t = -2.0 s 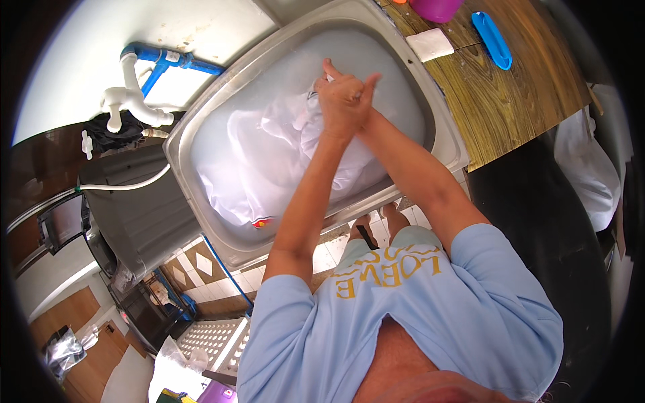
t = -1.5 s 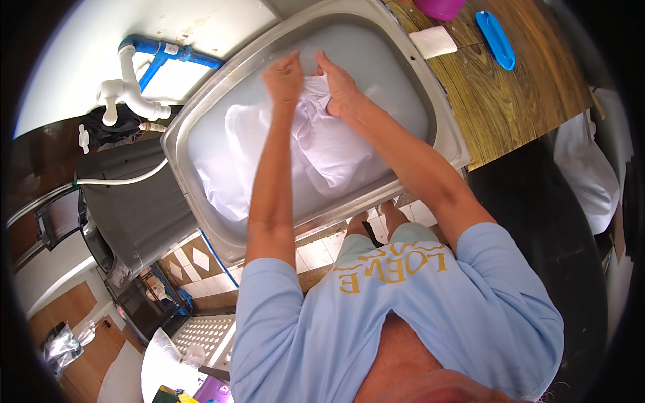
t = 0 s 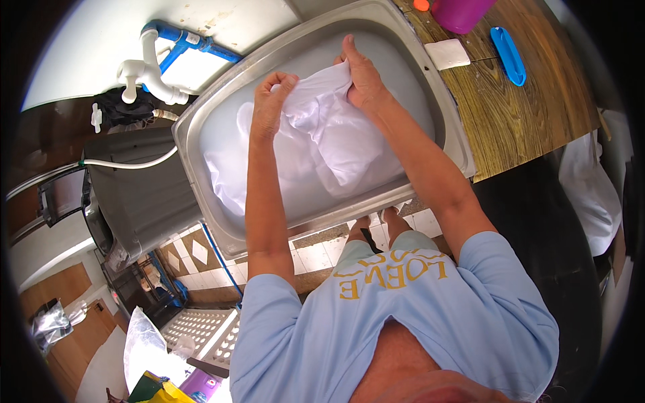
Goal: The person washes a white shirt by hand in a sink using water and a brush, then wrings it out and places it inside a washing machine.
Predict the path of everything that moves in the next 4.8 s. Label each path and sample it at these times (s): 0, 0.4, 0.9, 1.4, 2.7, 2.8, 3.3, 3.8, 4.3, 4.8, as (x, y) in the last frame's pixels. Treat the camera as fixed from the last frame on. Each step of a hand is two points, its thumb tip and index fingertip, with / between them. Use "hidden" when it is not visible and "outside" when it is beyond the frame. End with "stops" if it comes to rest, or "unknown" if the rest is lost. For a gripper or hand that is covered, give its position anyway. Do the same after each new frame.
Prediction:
white shirt with red and yellow logo: (333, 126) (334, 125) (335, 125) (340, 124) (351, 78) (346, 78) (331, 109) (322, 113) (337, 132) (343, 111)
left hand: (293, 73)/(295, 87) (297, 83)/(303, 83) (304, 85)/(310, 83) (307, 82)/(313, 77) (420, 78)/(420, 73) (417, 70)/(416, 66) (293, 70)/(301, 71) (319, 51)/(318, 59) (328, 57)/(324, 66) (308, 63)/(300, 75)
right hand: (351, 36)/(346, 63) (348, 34)/(339, 61) (344, 35)/(331, 60) (347, 32)/(334, 52) (364, 39)/(336, 41) (358, 39)/(333, 42) (343, 45)/(347, 53) (344, 56)/(330, 71) (335, 54)/(322, 70) (349, 56)/(355, 57)

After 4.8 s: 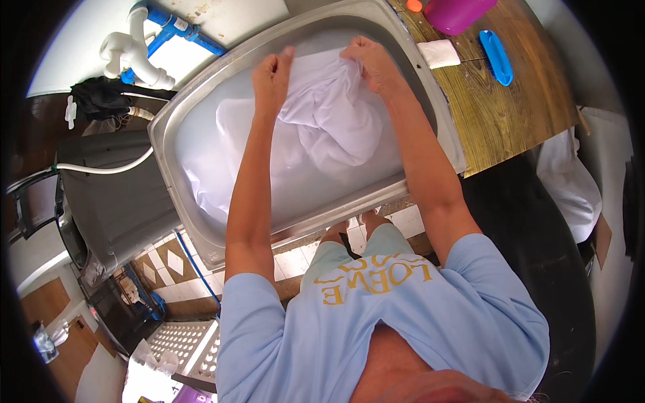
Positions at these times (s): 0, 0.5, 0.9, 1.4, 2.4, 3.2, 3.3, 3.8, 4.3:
white shirt with red and yellow logo: (331, 109) (329, 108) (330, 134) (330, 133) (324, 123) (319, 119) (322, 115) (327, 112) (327, 134)
left hand: (296, 58)/(286, 71) (296, 65)/(295, 73) (330, 59)/(329, 63) (328, 56)/(324, 62) (321, 55)/(317, 65) (248, 76)/(258, 100) (257, 74)/(264, 96) (277, 70)/(283, 77) (313, 53)/(313, 61)
right hand: (339, 53)/(344, 54) (339, 44)/(337, 53) (325, 56)/(314, 67) (328, 53)/(316, 65) (325, 54)/(322, 74) (321, 43)/(325, 60) (325, 45)/(324, 53) (326, 53)/(320, 57) (315, 56)/(304, 64)

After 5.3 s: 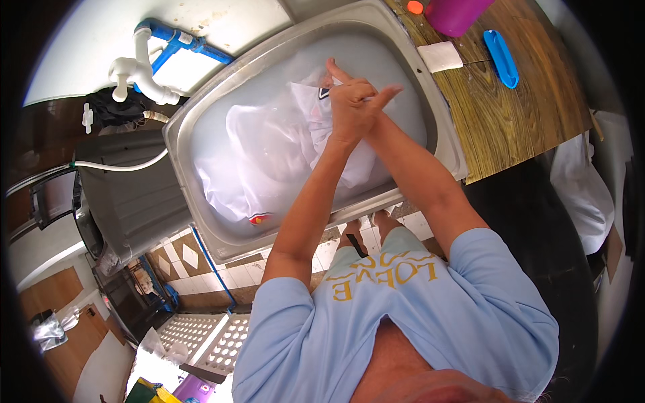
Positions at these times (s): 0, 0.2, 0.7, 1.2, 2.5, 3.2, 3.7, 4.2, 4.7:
white shirt with red and yellow logo: (328, 129) (334, 142) (329, 121) (332, 129) (330, 128) (352, 127) (337, 128) (340, 110) (339, 98)
left hand: (357, 72)/(354, 91) (328, 59)/(325, 74) (277, 64)/(276, 87) (292, 85)/(290, 98) (361, 69)/(353, 83) (264, 110)/(255, 104) (225, 113)/(216, 109) (305, 110)/(298, 97) (252, 84)/(258, 80)
right hand: (334, 62)/(325, 80) (327, 61)/(315, 74) (341, 44)/(344, 59) (329, 74)/(331, 72) (340, 61)/(330, 76) (357, 71)/(365, 66) (346, 90)/(349, 86) (338, 43)/(344, 45) (379, 15)/(379, 15)

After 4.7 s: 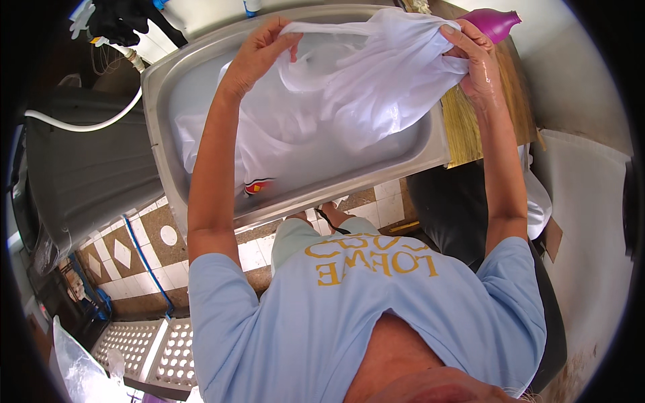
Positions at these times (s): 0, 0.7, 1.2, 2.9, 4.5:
white shirt with red and yellow logo: (388, 76) (354, 94) (353, 96) (334, 98) (389, 54)
left hand: (301, 37)/(301, 37) (377, 117)/(369, 101) (310, 71)/(308, 70) (301, 59)/(307, 50) unknown
right hand: (445, 30)/(441, 29) (401, 80)/(379, 83) (368, 100)/(370, 93) (365, 56)/(363, 41) outside

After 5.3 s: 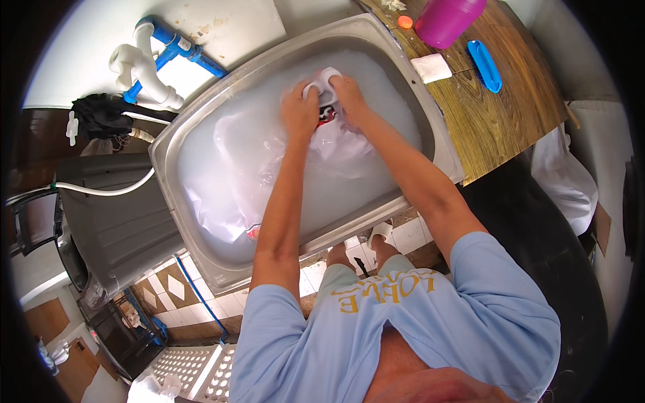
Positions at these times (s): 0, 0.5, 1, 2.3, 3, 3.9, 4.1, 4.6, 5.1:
white shirt with red and yellow logo: (333, 121) (331, 129) (334, 112) (349, 87) (336, 129) (345, 129) (341, 149) (336, 79) (340, 85)
left hand: (321, 91)/(313, 84) (352, 78)/(344, 81) (313, 120)/(297, 97) (358, 103)/(354, 95) (337, 115)/(326, 104) (323, 75)/(318, 76) (315, 92)/(311, 87) (359, 85)/(288, 38) (311, 66)/(304, 55)
right hand: (325, 82)/(323, 77) (343, 80)/(337, 81) (369, 138)/(391, 107) (349, 87)/(336, 88) (356, 103)/(367, 105) (357, 74)/(354, 61) (343, 87)/(336, 69) outside outside

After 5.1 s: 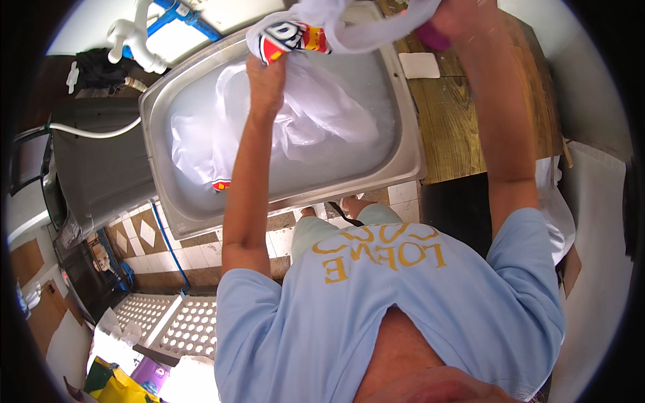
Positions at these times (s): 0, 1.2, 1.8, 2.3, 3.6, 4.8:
white shirt with red and yellow logo: (312, 65) (294, 52) (300, 87) (301, 99) (293, 109) (113, 283)
left hand: (294, 42)/(291, 31) (249, 50)/(241, 33) (245, 83)/(270, 72) (281, 90)/(274, 76) (336, 130)/(339, 127) (117, 302)/(117, 293)
right hand: outside (391, 50)/(344, 38) (349, 43)/(311, 37) (323, 56)/(301, 69) (268, 115)/(279, 107) (90, 272)/(95, 265)

